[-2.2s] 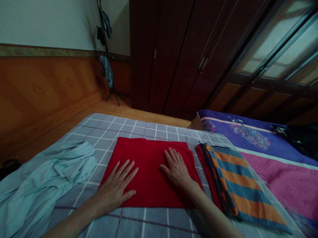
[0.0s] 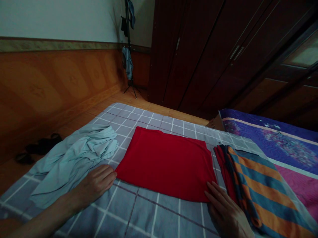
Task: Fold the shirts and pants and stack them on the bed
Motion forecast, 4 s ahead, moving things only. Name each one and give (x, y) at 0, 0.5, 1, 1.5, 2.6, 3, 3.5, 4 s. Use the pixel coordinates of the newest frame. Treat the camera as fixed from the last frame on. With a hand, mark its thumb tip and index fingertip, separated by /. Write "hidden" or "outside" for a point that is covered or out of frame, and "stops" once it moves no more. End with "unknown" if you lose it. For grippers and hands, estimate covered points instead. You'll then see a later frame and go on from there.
red garment: (168, 163) (169, 164) (169, 164) (164, 162) (145, 153) (143, 155) (145, 158) (151, 160)
left hand: (113, 177)/(118, 179) (136, 180)/(145, 164) (132, 157)/(135, 142) (124, 140)/(126, 137) (130, 151)/(132, 140) (128, 157)/(133, 142) (125, 155)/(131, 144) (133, 169)/(133, 151)
right hand: (211, 204)/(203, 192) (176, 207)/(175, 181) (212, 187)/(216, 179) (206, 179)/(209, 183) (137, 179)/(132, 172) (157, 184)/(150, 184) (167, 190)/(162, 176) (182, 186)/(172, 176)

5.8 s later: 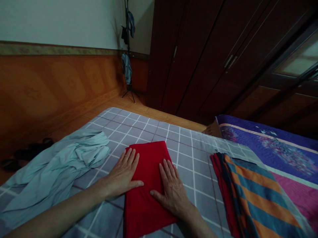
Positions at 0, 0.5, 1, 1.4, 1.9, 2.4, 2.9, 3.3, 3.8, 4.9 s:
left hand: (145, 185)/(141, 157) (156, 175)/(158, 156) (151, 167)/(149, 149) (151, 169)/(148, 150) (149, 163)/(148, 150) (142, 205)/(150, 162) (134, 212)/(150, 164) (133, 213)/(150, 164) (133, 214)/(150, 164) (174, 178)/(179, 164)
right hand: (151, 192)/(159, 165) (150, 199)/(159, 166) (148, 194)/(156, 164) (148, 158)/(154, 143) (154, 164)/(157, 151) (152, 179)/(156, 161) (143, 195)/(151, 167) (129, 227)/(139, 184) (145, 215)/(152, 182) (130, 226)/(129, 205)

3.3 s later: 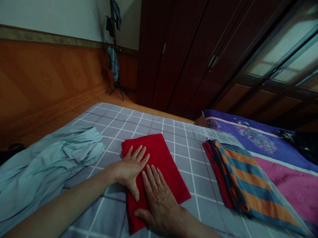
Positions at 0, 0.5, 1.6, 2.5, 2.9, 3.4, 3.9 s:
left hand: (138, 203)/(150, 155) (138, 205)/(150, 156) (174, 165)/(177, 153) (163, 144)/(165, 134) (150, 147)/(151, 134) (137, 144)/(138, 138) (134, 146)/(129, 144)
right hand: (136, 217)/(141, 175) (151, 203)/(154, 171) (135, 217)/(133, 196) (134, 213)/(133, 196) (134, 210)/(131, 198) (141, 211)/(138, 196) (183, 181)/(186, 185)

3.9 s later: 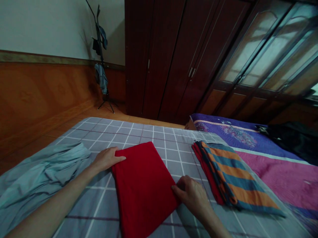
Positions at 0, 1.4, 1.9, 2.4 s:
red garment: (143, 185) (242, 174) (238, 175) (243, 175)
left hand: (125, 156)/(119, 156) (208, 138)/(204, 133) (214, 154)/(210, 145) (217, 168)/(213, 154)
right hand: (176, 185)/(178, 188) (280, 182)/(269, 171) (261, 188)/(258, 188) unknown

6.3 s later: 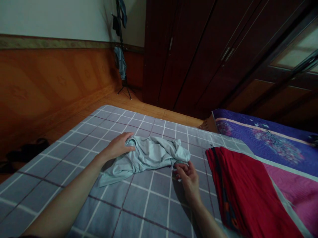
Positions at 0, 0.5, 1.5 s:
light blue shirt: (147, 155) (144, 156) (155, 166)
left hand: (134, 146)/(134, 135) (134, 140)/(133, 142) (144, 147)/(142, 149)
right hand: (178, 165)/(183, 160) (160, 177)/(167, 158) (185, 152)/(184, 157)

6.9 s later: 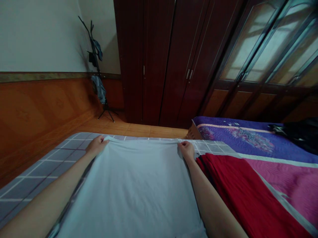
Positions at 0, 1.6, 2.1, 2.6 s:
light blue shirt: (138, 190) (142, 182) stops
left hand: (109, 139)/(106, 141) (114, 143)/(118, 141) (114, 137)/(116, 137) (112, 132)/(113, 133)
right hand: (179, 144)/(181, 143) (176, 146)/(175, 146) (180, 139)/(178, 139) (184, 140)/(184, 139)

